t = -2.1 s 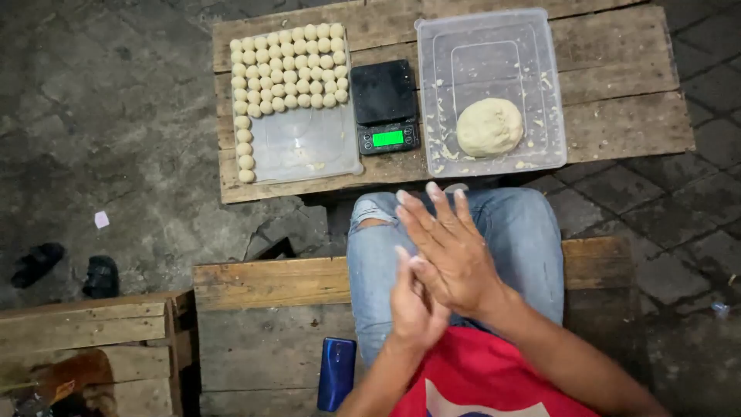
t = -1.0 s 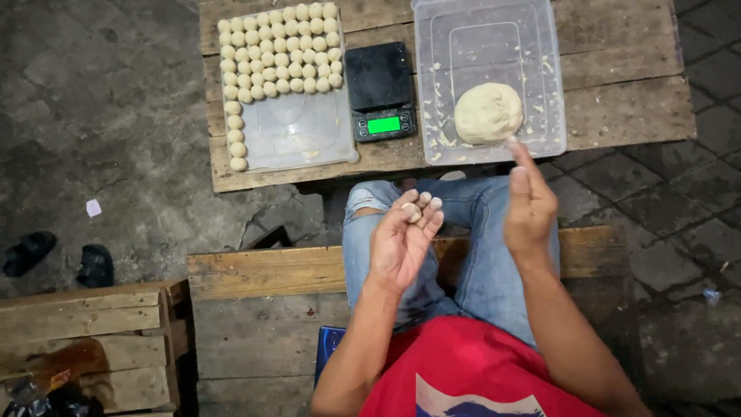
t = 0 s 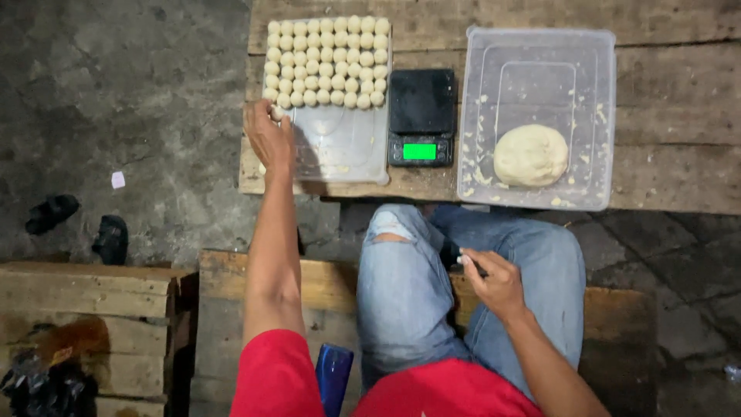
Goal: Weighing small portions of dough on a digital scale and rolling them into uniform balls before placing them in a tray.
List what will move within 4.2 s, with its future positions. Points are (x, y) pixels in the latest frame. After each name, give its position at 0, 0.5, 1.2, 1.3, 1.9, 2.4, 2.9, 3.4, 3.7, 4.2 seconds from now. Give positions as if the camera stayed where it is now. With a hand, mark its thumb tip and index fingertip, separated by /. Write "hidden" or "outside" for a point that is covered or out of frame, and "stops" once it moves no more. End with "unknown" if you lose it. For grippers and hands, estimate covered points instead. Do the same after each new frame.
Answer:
small dough ball: hidden hidden hidden hidden (560, 150) (569, 185) (501, 226) (484, 240) (447, 194) (416, 106)
left hand: (287, 119)/(271, 106) (295, 122)/(283, 110) (533, 214)/(513, 172) (534, 211)/(514, 168) (550, 195)/(538, 155) (525, 199)/(506, 159) (497, 225)/(492, 210) (497, 244)/(489, 229) (454, 197)/(448, 192) (422, 109)/(408, 102)
right hand: (467, 259)/(461, 253) (471, 261)/(469, 250) (534, 161)/(536, 136) (534, 159)/(532, 144) (560, 146)/(568, 133) (587, 188)/(590, 166) (511, 231)/(514, 221) (492, 244)/(493, 232) (508, 251)/(507, 231) (524, 249)/(523, 237)

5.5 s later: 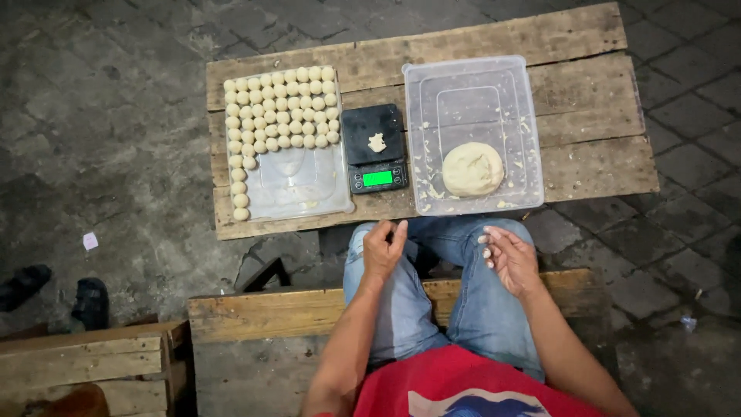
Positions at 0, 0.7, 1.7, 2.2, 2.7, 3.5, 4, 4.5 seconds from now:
tiny dough scrap: hidden hidden (477, 170) (431, 219) (380, 137) hidden hidden hidden
left hand: (404, 223)/(396, 239) (394, 221)/(386, 236) (399, 221)/(393, 228) (437, 222)/(431, 214) (379, 139)/(375, 135) (393, 234)/(388, 238) (385, 225)/(381, 228) (382, 223)/(380, 227)
right hand: (494, 235)/(487, 230) (481, 167)/(488, 151) (477, 176)/(477, 173) (468, 223)/(462, 201) (505, 230)/(494, 224) (510, 224)/(501, 218) (502, 223)/(497, 219) (493, 199)/(498, 194)

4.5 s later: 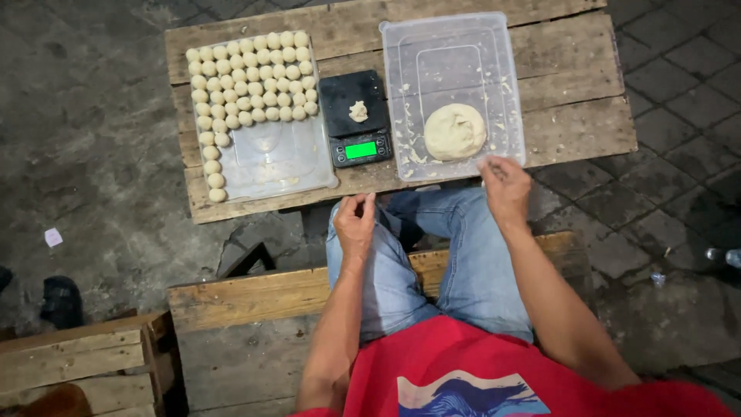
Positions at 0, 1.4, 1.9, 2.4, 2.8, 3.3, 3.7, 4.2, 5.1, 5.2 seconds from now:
small dough ball: (358, 111) (358, 122) (414, 236) (428, 234) (434, 241) (423, 237) (427, 232) (421, 233) hidden hidden
left hand: (370, 194)/(368, 199) (370, 191)/(367, 194) (413, 247)/(410, 237) (427, 247)/(425, 235) (424, 246)/(423, 236) (428, 248)/(420, 230) (421, 239)/(420, 233) (419, 238)/(414, 225) (395, 227)/(426, 198) (382, 229)/(430, 204)
right hand: (482, 164)/(487, 160) (364, 129)/(367, 116) (421, 244)/(424, 231) (427, 246)/(428, 227) (438, 246)/(435, 234) (433, 245)/(436, 236) (434, 237)/(436, 224) (442, 237)/(447, 208) (398, 276)/(379, 226) (411, 264)/(391, 217)

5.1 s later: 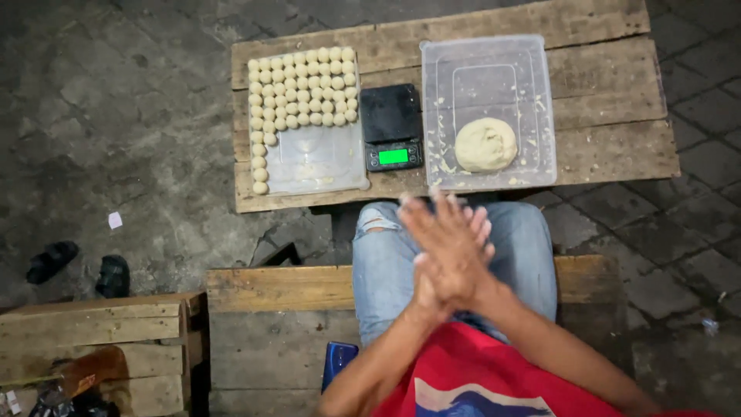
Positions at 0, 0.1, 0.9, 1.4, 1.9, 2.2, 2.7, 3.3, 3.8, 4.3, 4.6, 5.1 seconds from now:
small dough ball: hidden hidden hidden hidden (417, 215) (366, 210) (308, 167) (283, 137) stops
left hand: (416, 219)/(448, 197) (405, 222)/(452, 204) (402, 208)/(435, 188) (414, 196)/(444, 185) (406, 196)/(426, 190) (381, 205)/(369, 197) (314, 169)/(303, 160) (290, 164)/(278, 155) (307, 166)/(294, 155) (462, 215)/(467, 182) (463, 209)/(466, 185) (476, 197)/(482, 182)
right hand: (415, 261)/(401, 215) (428, 251)/(412, 207) (393, 276)/(378, 232) (420, 229)/(412, 181) (500, 195)/(509, 155) (505, 224)/(516, 199) (500, 221)/(507, 200) (503, 222)/(505, 206) (503, 215)/(506, 199) (501, 162)/(490, 136) (497, 157)/(492, 146) (501, 144)/(506, 134)

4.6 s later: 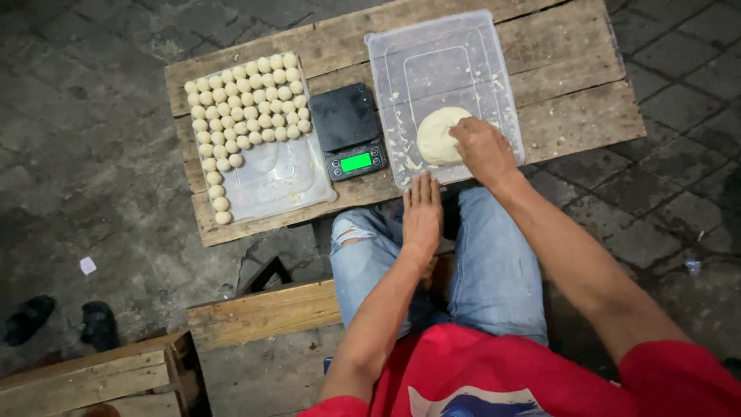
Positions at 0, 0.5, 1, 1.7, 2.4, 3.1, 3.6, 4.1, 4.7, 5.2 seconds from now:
small dough piece: hidden (466, 127) (472, 122) (496, 130) (437, 231) (431, 254) (436, 253) (433, 249) (374, 200) (348, 123)
left hand: (434, 205)/(433, 180) (445, 190)/(449, 173) (455, 176)/(451, 174) (449, 181)/(448, 172) (443, 236)/(432, 222) (431, 264)/(422, 238) (426, 261)/(418, 235) (418, 250)/(423, 244) (373, 201)/(367, 199) (347, 123)/(338, 120)
right hand: (459, 146)/(452, 135) (461, 133)/(464, 122) (468, 127)/(470, 117) (498, 133)/(508, 120) (477, 259)/(473, 203) (444, 258)/(447, 249) (447, 250)/(447, 240) (446, 251)/(446, 248) (485, 214)/(490, 195) (485, 211)/(482, 203)

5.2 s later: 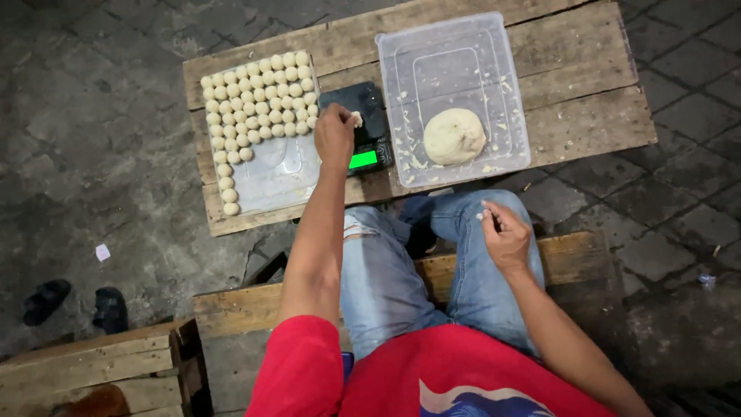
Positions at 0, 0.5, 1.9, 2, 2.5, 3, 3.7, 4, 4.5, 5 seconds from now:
tiny dough scrap: hidden hidden hidden hidden hidden (473, 131) (476, 122) (458, 162) (418, 206) (417, 209)
left hand: (354, 120)/(346, 117) (370, 219)/(367, 232) (373, 217)/(366, 236) (373, 217)/(365, 236) (372, 217)/(365, 238) (372, 218)/(366, 238) (372, 217)/(366, 236) (389, 206)/(381, 204) (415, 209)/(412, 202) (415, 209)/(410, 200)
right hand: (487, 210)/(484, 202) (488, 208)/(485, 200) (466, 151)/(478, 136) (463, 146)/(476, 130) (464, 142)/(471, 137) (467, 138)/(473, 135) (476, 112)/(480, 115) (460, 147)/(459, 145) (431, 218)/(425, 202) (429, 227)/(424, 212)

